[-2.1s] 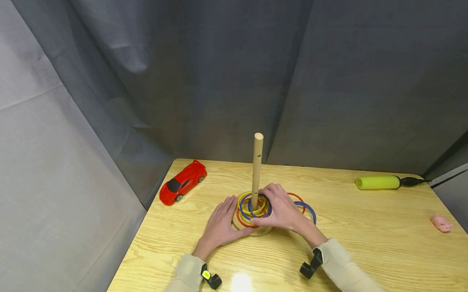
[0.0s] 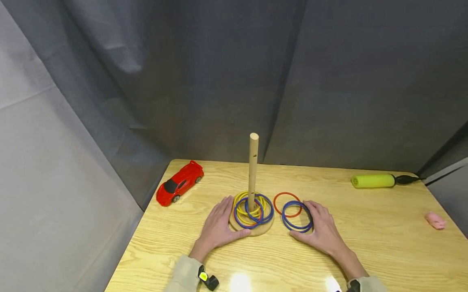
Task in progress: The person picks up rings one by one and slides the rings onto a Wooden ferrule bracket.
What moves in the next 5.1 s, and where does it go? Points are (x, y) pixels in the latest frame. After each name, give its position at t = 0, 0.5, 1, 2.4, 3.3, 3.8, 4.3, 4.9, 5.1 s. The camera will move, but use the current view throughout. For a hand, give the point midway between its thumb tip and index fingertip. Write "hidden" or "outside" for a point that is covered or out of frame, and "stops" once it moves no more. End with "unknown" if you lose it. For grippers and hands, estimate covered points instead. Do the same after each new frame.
blue plastic ring: (298, 215) (298, 214) (298, 215) (299, 216) (304, 209) (301, 204) (297, 189) (291, 160) (287, 151)
right hand: (302, 214) (301, 215) (301, 216) (302, 216) (308, 207) (305, 201) (302, 188) (296, 160) (293, 152)

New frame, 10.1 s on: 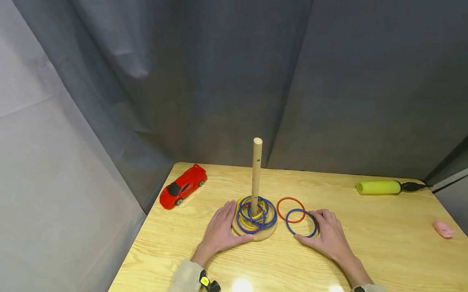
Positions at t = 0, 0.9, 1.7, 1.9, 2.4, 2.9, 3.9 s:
blue plastic ring: (302, 223) (302, 224) (302, 222) (301, 220) (302, 210) (305, 188) (285, 147)
right hand: (306, 223) (308, 223) (307, 222) (307, 220) (309, 210) (312, 189) (292, 150)

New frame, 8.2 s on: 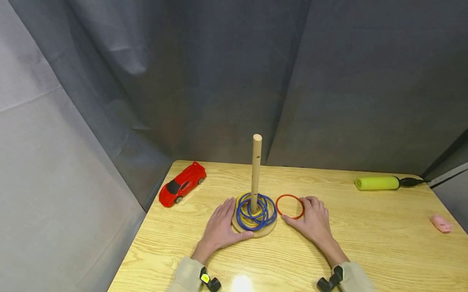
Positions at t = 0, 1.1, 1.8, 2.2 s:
red plastic ring: (290, 207) (294, 199) (298, 154) (277, 142)
right hand: (297, 207) (301, 200) (305, 158) (286, 145)

